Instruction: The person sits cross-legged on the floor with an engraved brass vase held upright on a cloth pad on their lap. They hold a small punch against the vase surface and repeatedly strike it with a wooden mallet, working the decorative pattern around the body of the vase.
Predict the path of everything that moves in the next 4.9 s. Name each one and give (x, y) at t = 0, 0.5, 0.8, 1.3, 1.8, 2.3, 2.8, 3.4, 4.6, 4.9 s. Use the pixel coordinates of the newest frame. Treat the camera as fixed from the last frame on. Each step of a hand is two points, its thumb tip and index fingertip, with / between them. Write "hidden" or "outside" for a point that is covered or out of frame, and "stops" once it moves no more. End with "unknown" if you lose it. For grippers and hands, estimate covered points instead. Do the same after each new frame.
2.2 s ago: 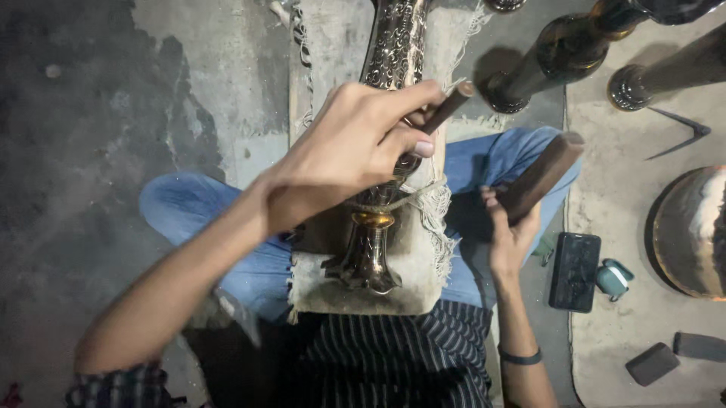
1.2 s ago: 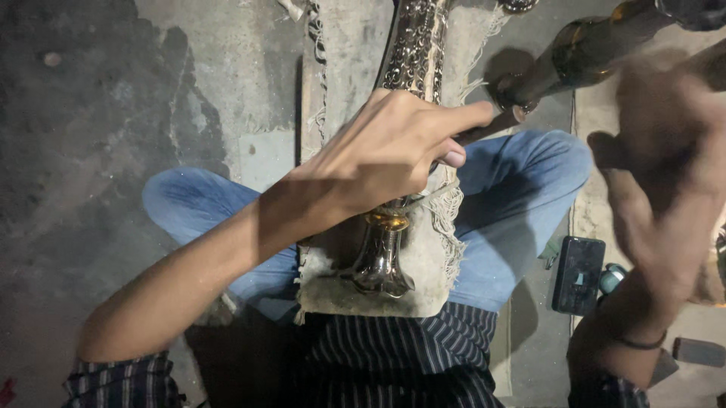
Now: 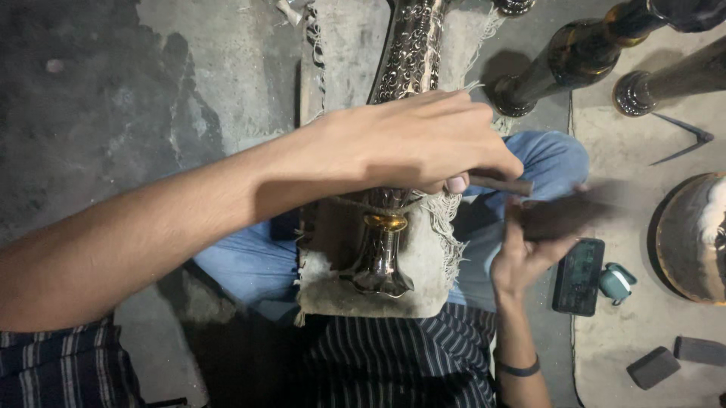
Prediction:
small metal punch: (495, 184) (498, 137) (504, 148) (481, 136) (423, 158) (413, 172) (459, 111) (525, 180) (442, 137) (430, 134)
wooden mallet stick: (573, 213) (590, 177) (595, 162) (633, 117) (533, 74) (503, 142) (596, 151) (665, 216) (530, 88) (559, 18)
left hand: (465, 176)/(506, 172) (458, 150)/(507, 115) (467, 151)/(516, 125) (427, 128)/(488, 115) (406, 175)/(428, 162) (415, 181)/(430, 169) (447, 143)/(467, 110) (478, 171)/(511, 169) (421, 146)/(438, 123) (410, 161)/(427, 137)
right hand: (512, 195)/(580, 183) (527, 193)/(583, 162) (568, 186)/(648, 136) (618, 151)/(664, 73) (577, 117)/(582, 9) (584, 148)/(526, 53) (543, 192)/(576, 166) (600, 205)/(663, 185) (609, 115)/(572, 36) (579, 81)/(542, 13)

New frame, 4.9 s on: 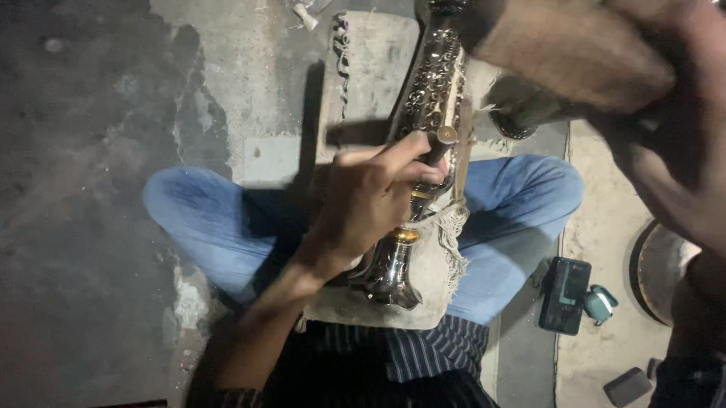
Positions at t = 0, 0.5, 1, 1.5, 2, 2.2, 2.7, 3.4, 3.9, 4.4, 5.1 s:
small metal punch: (438, 150) (418, 161) (510, 162) (515, 175) (515, 178) (510, 185) (482, 138) (343, 116) (420, 94) (471, 91) (481, 113)
wooden mallet stick: (573, 54) (536, 123) (625, 143) (671, 197) (601, 205) (646, 226) (539, 241) (444, 288) (521, 259) (593, 119) (618, 44)
left hand: (416, 174)/(435, 153) (420, 169)/(424, 167) (482, 171)/(520, 146) (479, 174)/(534, 155) (445, 158)/(522, 159) (455, 168)/(540, 174) (450, 151)/(505, 137) (364, 141)/(355, 115) (434, 131)/(432, 105) (451, 120)/(472, 101) (455, 139)/(471, 124)
right hand: (586, 114)/(558, 48) (600, 129)/(594, 48) (577, 191)/(606, 146) (613, 208)/(678, 179) (584, 224)/(644, 193) (582, 216)/(649, 203) (504, 253)/(527, 235) (442, 290)/(453, 275) (487, 260)/(495, 249) (547, 176)/(572, 150) (629, 115)/(674, 25)

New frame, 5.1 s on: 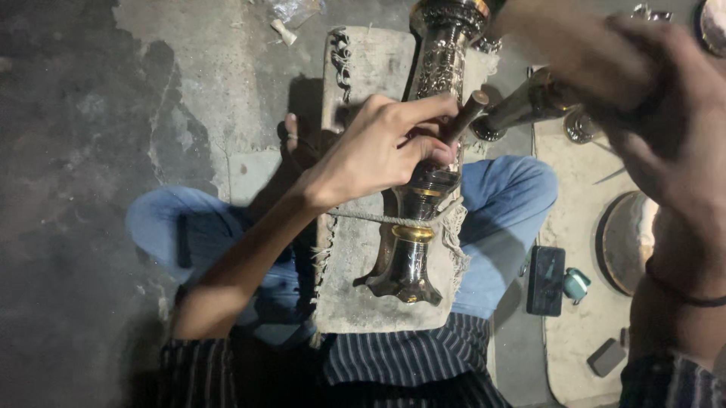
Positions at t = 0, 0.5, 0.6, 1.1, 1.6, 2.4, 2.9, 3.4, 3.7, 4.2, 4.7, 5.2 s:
small metal punch: (463, 119) (485, 148) (488, 157) (492, 192) (473, 152) (460, 140) (435, 139) (392, 133) (381, 138) (400, 130) (402, 135) (395, 142)
wooden mallet stick: (579, 54) (656, 132) (571, 144) (593, 216) (577, 190) (631, 96) (619, 32) (447, 49) (373, 70) (410, 58) (402, 78) (412, 86)
left hand: (441, 144)/(455, 129) (454, 160)/(482, 136) (462, 171)/(485, 155) (445, 188)/(500, 187) (454, 168)/(495, 157) (441, 165)/(461, 152) (420, 156)/(433, 152) (398, 154)/(403, 150) (387, 157)/(390, 151) (408, 152)/(410, 150) (400, 152)/(408, 155) (400, 154)/(406, 155)
right hand: (592, 114)/(624, 38) (602, 183)/(633, 130) (597, 181)/(637, 144) (592, 207)/(631, 205) (547, 212)/(580, 184) (609, 130)/(611, 117) (535, 77)/(580, 4) (506, 89)/(475, 30) (478, 74)/(424, 10) (494, 84)/(473, 28) (501, 92)/(494, 45) (487, 107)/(445, 33)

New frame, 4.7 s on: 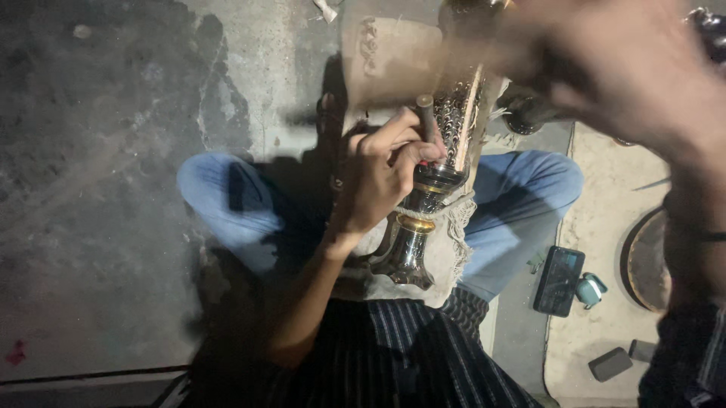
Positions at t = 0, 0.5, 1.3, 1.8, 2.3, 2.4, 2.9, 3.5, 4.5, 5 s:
small metal punch: (428, 122) (420, 129) (429, 127) (455, 124) (495, 161) (495, 166) (486, 184) (411, 129) (430, 128) (447, 131)
wooden mallet stick: (437, 62) (442, 75) (461, 26) (534, 95) (576, 157) (656, 190) (588, 228) (536, 155) (474, 52) (513, 97)
left hand: (424, 140)/(432, 143) (423, 141)/(429, 143) (425, 141)/(436, 143) (446, 145)/(459, 126) (465, 169)/(495, 148) (463, 171)/(498, 153) (448, 166)/(495, 170) (427, 147)/(423, 141) (432, 145)/(435, 142) (436, 155)/(437, 148)
right hand: (540, 85)/(538, 34) (518, 102)/(482, 22) (567, 92)/(534, 32) (602, 126)/(595, 68) (583, 174)/(639, 138) (597, 181)/(661, 161) (552, 216)/(583, 196) (498, 176)/(517, 161) (544, 94)/(522, 34) (598, 104)/(565, 55)

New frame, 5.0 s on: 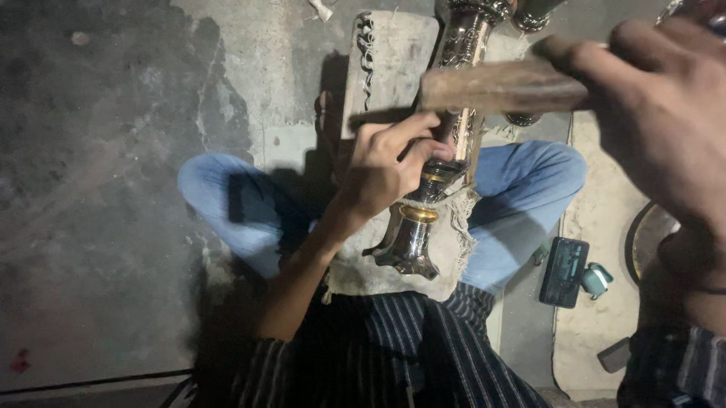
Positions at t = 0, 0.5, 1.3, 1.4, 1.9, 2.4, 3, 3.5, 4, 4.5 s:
small metal punch: (446, 125) (464, 132) (479, 170) (479, 174) (444, 116) (457, 131) (436, 137) (399, 149) (394, 158) (424, 122)
wooden mallet stick: (510, 87) (581, 91) (555, 189) (594, 205) (550, 188) (634, 102) (614, 52) (352, 58) (372, 116) (588, 100)
left hand: (435, 149)/(437, 142) (447, 149)/(464, 127) (437, 151)/(492, 163) (435, 151)/(484, 166) (439, 142)/(446, 125) (437, 143)/(455, 140) (417, 140)/(434, 144) (412, 152)/(419, 156) (417, 161)/(411, 157) (435, 147)/(436, 137)
right hand: (596, 91)/(561, 43) (598, 134)/(579, 91) (562, 202)/(615, 166) (561, 212)/(593, 179) (513, 205)/(540, 188) (600, 137)/(652, 88) (554, 97)/(544, 47) (492, 74)/(446, 10) (470, 61)/(393, 52) (555, 153)/(582, 94)

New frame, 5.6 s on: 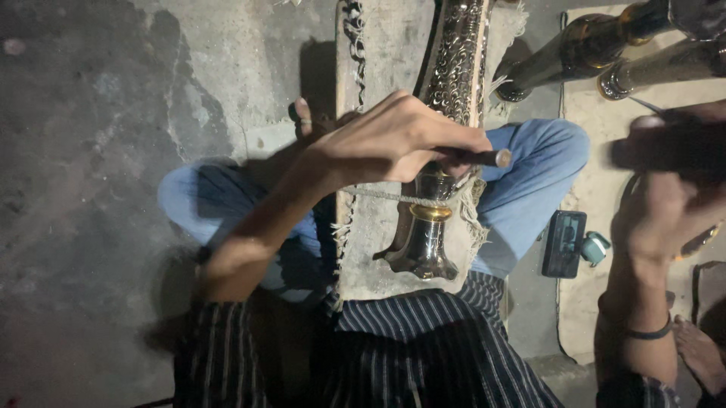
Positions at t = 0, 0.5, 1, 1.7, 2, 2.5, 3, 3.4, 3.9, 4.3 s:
small metal punch: (476, 158) (453, 131) (420, 126) (381, 147) (385, 134) (466, 132) (473, 140) (469, 155) (444, 107) (495, 119)
wooden mallet stick: (675, 147) (661, 38) (446, 38) (369, 85) (390, 56) (616, 45) (574, 104) (665, 129) (605, 167) (535, 172)
left hand: (451, 151)/(483, 157) (440, 141)/(455, 124) (428, 133)/(429, 132) (408, 150)/(407, 144) (419, 152)/(410, 141) (447, 143)/(468, 126) (463, 152)/(484, 130) (466, 159)/(495, 146) (444, 127)/(464, 101) (462, 135)/(503, 99)
right hand: (611, 130)/(642, 111) (582, 92)/(569, 61) (538, 67)/(504, 12) (461, 44)/(404, 13) (473, 54)/outside (599, 114)/(623, 62) (622, 122)/(627, 90) (601, 125)/(631, 84) (541, 163)/(571, 152) (490, 166)/(505, 157)

